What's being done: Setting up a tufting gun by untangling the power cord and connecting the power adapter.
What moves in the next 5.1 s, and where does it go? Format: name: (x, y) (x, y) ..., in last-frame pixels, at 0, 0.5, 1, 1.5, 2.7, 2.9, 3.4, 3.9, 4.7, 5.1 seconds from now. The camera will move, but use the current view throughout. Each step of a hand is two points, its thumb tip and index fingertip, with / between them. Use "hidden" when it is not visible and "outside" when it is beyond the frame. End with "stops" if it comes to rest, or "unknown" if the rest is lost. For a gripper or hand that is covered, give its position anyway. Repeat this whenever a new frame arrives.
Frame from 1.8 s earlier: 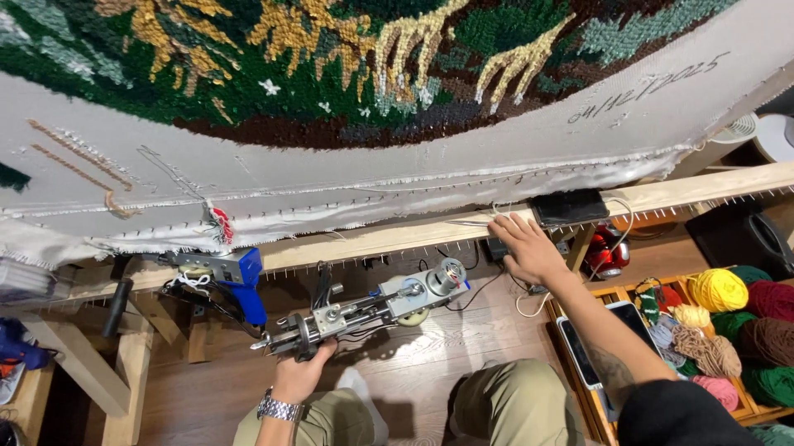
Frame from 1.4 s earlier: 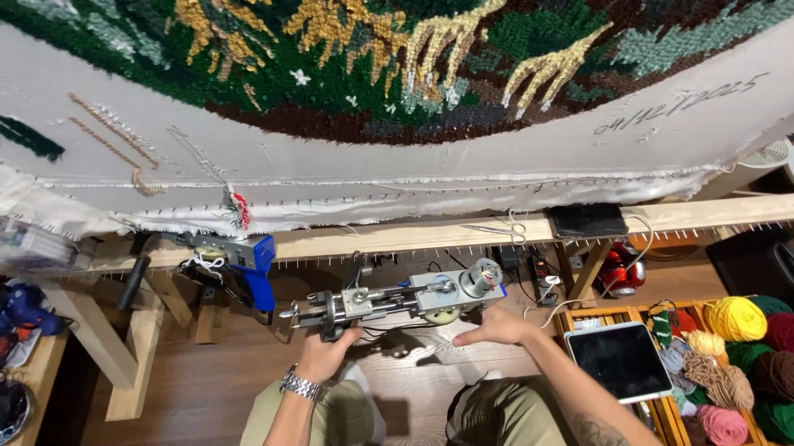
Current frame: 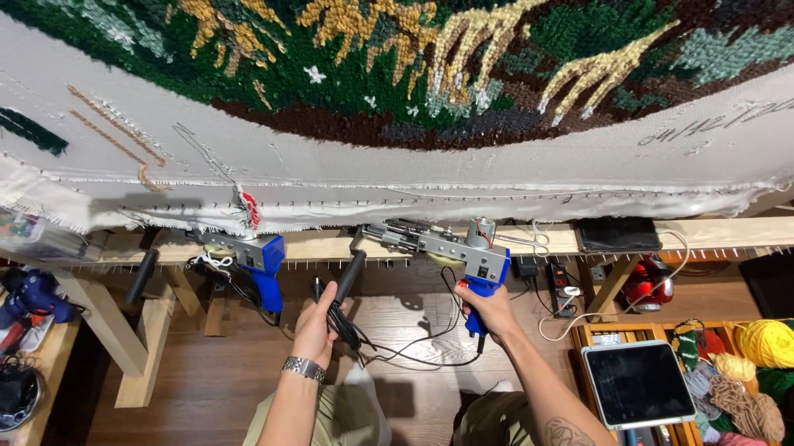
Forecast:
coiled black power cord: (345, 327) (344, 316) (340, 326) (345, 327) (414, 396) (442, 397) (506, 403) (532, 412) (471, 400) (455, 372)
left hand: (335, 284)/(342, 297) (337, 274)/(337, 294) (344, 289)/(341, 307) (351, 296)/(344, 305) (414, 364)/(415, 388) (393, 356)/(401, 371) (341, 371)/(342, 369) (428, 416)/(424, 428) (479, 395)/(480, 396) (452, 365)/(462, 360)
right hand: (454, 289)/(460, 287) (448, 271)/(456, 282) (448, 279)/(465, 286) (447, 289)/(467, 290) (398, 426)/(403, 409) (442, 397)/(443, 389) (519, 378)/(531, 401) (550, 398)/(543, 406) (507, 397)/(497, 392) (469, 444)/(469, 444)

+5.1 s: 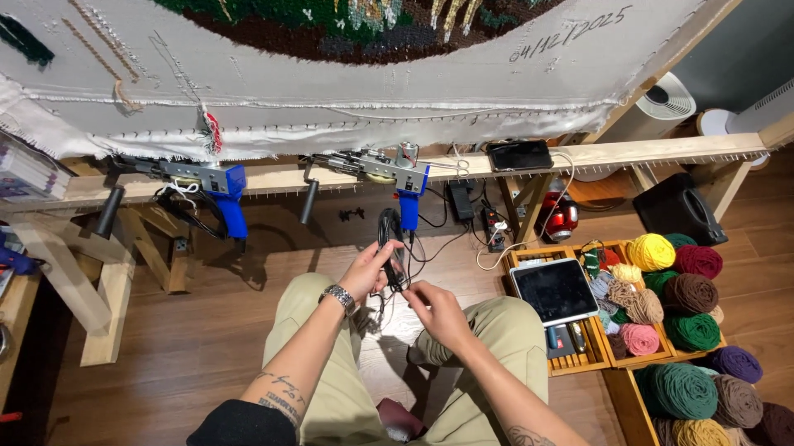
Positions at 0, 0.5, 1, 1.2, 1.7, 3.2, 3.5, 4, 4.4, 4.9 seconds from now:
coiled black power cord: (392, 248) (394, 253) (394, 254) (398, 251) (402, 253) (391, 261) (402, 266) (395, 270) (401, 270) (404, 272)
left hand: (390, 243)/(399, 245) (381, 241)/(388, 253) (398, 254)/(403, 251) (402, 262)/(412, 246) (409, 267)/(414, 252) (393, 238)/(404, 256) (413, 262)/(406, 272) (399, 271)/(388, 276) (399, 267)/(391, 270) (403, 282)/(404, 275)
right hand: (405, 295)/(405, 297) (433, 294)/(433, 297) (418, 301)/(417, 302) (418, 290)/(415, 291) (415, 270)/(413, 262) (391, 306)/(394, 297) (400, 315)/(405, 306) (398, 310)/(389, 295) (399, 305)/(395, 280) (392, 313)/(393, 304)

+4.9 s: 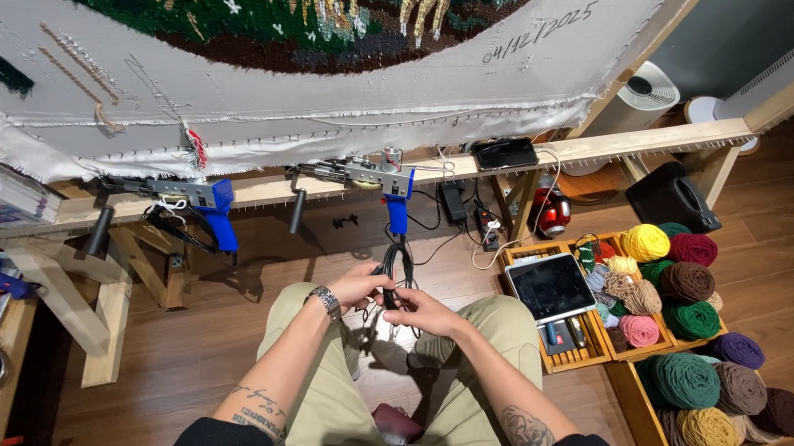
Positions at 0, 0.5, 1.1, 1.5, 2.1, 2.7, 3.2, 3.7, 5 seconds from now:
coiled black power cord: (395, 275) (389, 273) (383, 268) (397, 287) (402, 281) (398, 288) (400, 265) (399, 264) (420, 293)
left hand: (394, 285)/(396, 279) (391, 278)/(390, 270) (377, 269)/(365, 284) (390, 301)/(365, 302) (396, 286)/(382, 295) (403, 297)/(391, 300) (405, 263)/(395, 281) (404, 264)/(396, 282) (408, 300)/(418, 281)
right hand: (384, 317)/(385, 308) (405, 281)/(396, 287) (500, 251)/(486, 252) (515, 232)/(506, 230) (427, 266)/(424, 278) (410, 266)/(395, 264) (384, 297)/(396, 302) (415, 275)/(422, 265) (436, 265)/(437, 279)

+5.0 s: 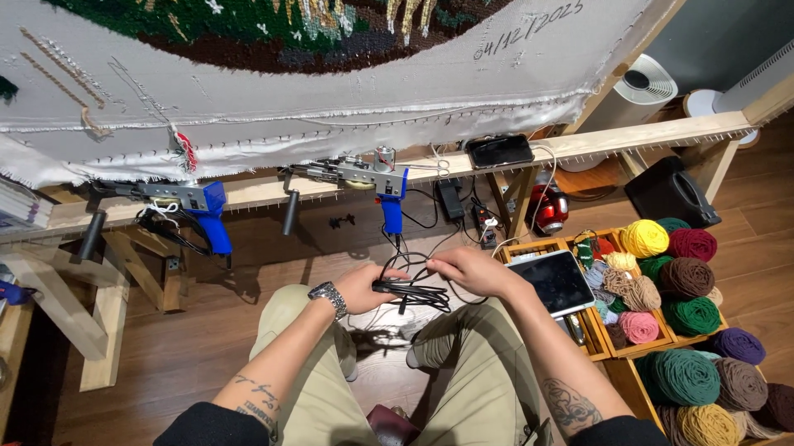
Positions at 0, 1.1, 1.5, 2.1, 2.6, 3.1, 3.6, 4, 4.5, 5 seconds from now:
coiled black power cord: (413, 291) (396, 269) (375, 268) (352, 280) (345, 259) (382, 249) (406, 282) (413, 302) (399, 289) (400, 282)
left hand: (402, 298)/(412, 279) (390, 266)/(383, 276) (356, 245)/(344, 247) (341, 239)/(349, 249) (335, 242)/(338, 261) (358, 229)/(342, 255) (385, 308)/(357, 296) (388, 324)/(370, 308) (385, 278)/(393, 281) (388, 276)/(395, 267)
right hand: (429, 262)/(430, 276) (416, 313)/(433, 324) (476, 346)/(483, 354) (472, 352)/(497, 362) (701, 225)/(692, 234) (537, 228)/(519, 229) (461, 243)/(460, 250) (413, 268)/(412, 280) (432, 246)/(430, 246) (444, 287)/(446, 290)

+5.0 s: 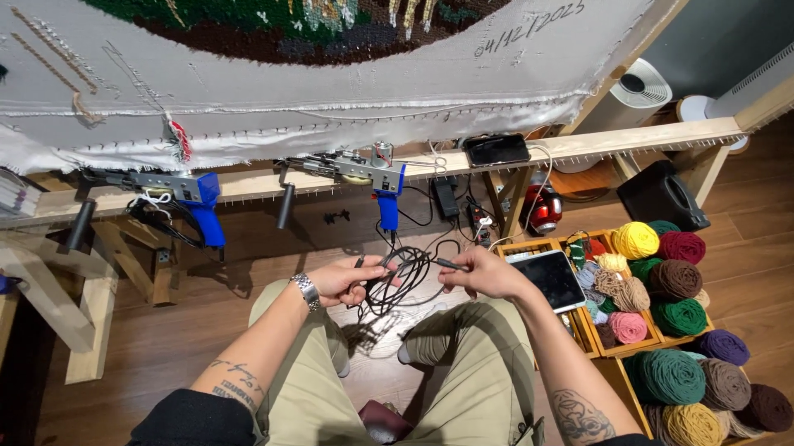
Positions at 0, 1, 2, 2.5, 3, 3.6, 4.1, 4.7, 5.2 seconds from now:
coiled black power cord: (397, 278) (368, 249) (357, 251) (365, 249) (370, 248) (355, 245) (339, 253) (346, 258) (354, 268)
left hand: (385, 271)/(392, 263) (334, 222)/(331, 239) (370, 240)/(365, 255) (360, 226)/(353, 246) (364, 221)/(353, 240) (337, 224)/(328, 244) (318, 220)/(310, 241) (327, 228)/(321, 247) (346, 237)/(344, 248)
right hand: (441, 282)/(442, 285) (507, 267)/(504, 271) (678, 161)/(643, 178) (558, 180)/(524, 199) (459, 254)/(460, 248) (428, 259)/(426, 258) (412, 254)/(410, 255) (401, 249)/(405, 247) (390, 256)/(392, 242)

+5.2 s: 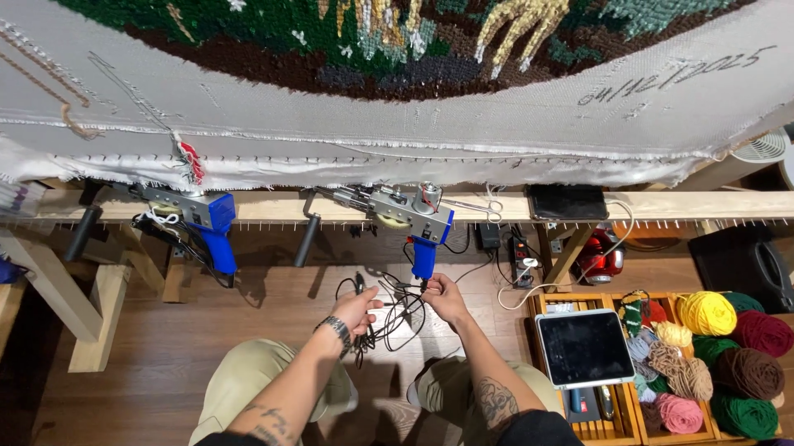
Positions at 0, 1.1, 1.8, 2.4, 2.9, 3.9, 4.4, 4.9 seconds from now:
coiled black power cord: (380, 312) (375, 314) (334, 359) (301, 431) (350, 368) (404, 376) (431, 371) (439, 365)
left hand: (376, 286)/(372, 296) (360, 294)/(355, 309) (334, 322)/(334, 334) (316, 327)/(322, 332) (343, 309)/(351, 307) (410, 346)/(407, 336) (412, 333)/(414, 330) (413, 335)/(413, 320)
right hand: (421, 297)/(424, 279) (427, 296)/(431, 292) (390, 247)/(387, 282) unknown

